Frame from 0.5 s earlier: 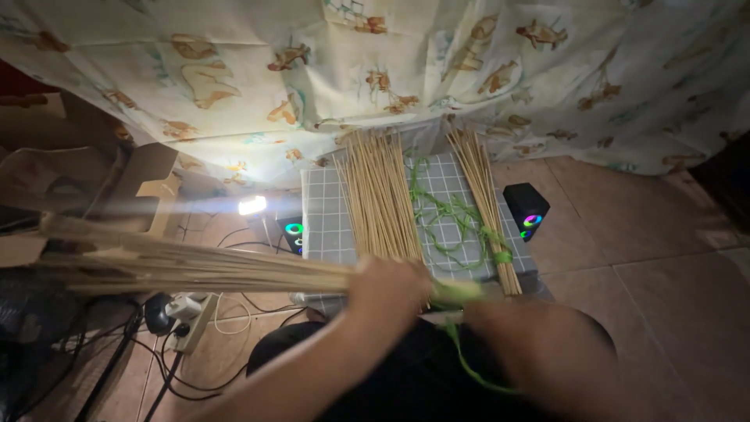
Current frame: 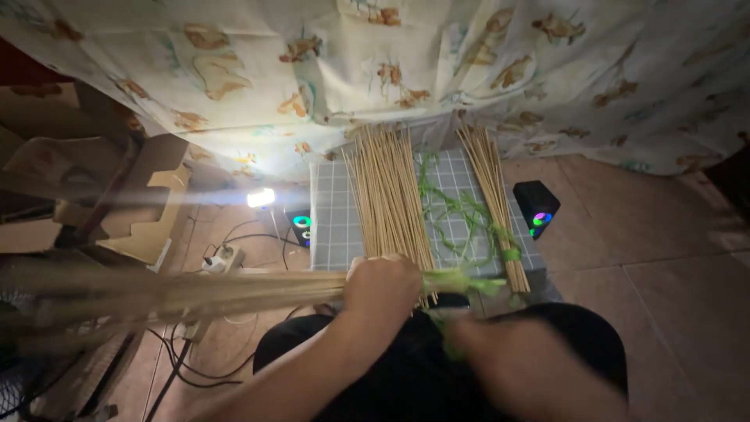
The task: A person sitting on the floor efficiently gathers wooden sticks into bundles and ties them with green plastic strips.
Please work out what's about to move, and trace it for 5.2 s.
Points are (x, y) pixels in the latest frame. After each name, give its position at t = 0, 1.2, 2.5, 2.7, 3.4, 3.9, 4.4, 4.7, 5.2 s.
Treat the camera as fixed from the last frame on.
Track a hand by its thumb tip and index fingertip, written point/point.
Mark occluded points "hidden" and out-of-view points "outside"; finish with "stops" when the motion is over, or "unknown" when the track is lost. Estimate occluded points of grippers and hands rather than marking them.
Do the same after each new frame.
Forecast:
bundle of wooden sticks: (287, 288) (280, 294) (279, 298) (303, 331) (416, 312) (413, 305) (407, 320) (405, 325) (404, 318)
green plastic strip: (449, 285) (436, 293) (444, 281) (470, 324) (446, 251) (430, 244) (436, 232) (433, 231) (434, 249)
left hand: (402, 274)/(397, 276) (393, 290)/(385, 290) (400, 285)/(390, 279) (451, 352)/(428, 345) (434, 235)/(447, 247) (415, 228)/(418, 229) (432, 233)/(436, 232) (434, 239)/(440, 236) (421, 232)/(418, 232)
right hand: (463, 345)/(456, 343) (457, 327)/(456, 336) (459, 320)/(453, 316) (460, 302)/(469, 308) (450, 258)/(459, 269) (460, 244)/(447, 247) (430, 254)/(430, 241) (434, 247)/(426, 244) (423, 251)/(421, 251)

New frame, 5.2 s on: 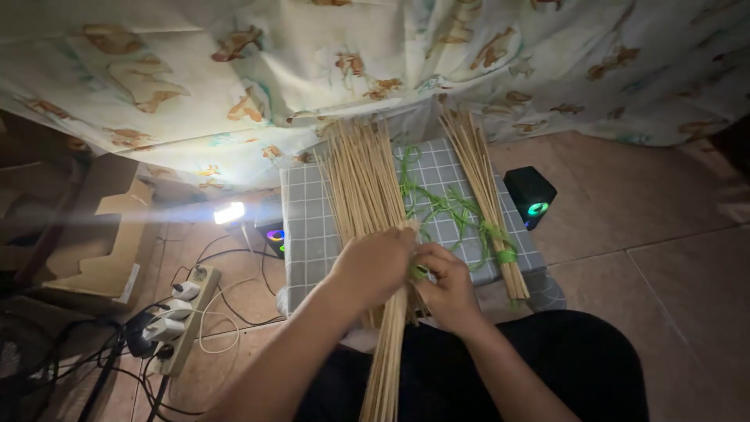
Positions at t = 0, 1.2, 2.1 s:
green plastic strip: (418, 270) (420, 256) (400, 270)
left hand: (401, 252)/(399, 250) (412, 267)/(413, 260) (395, 269)/(404, 273)
right hand: (406, 272)/(404, 272) (423, 251)/(419, 256) (414, 266)/(417, 258)

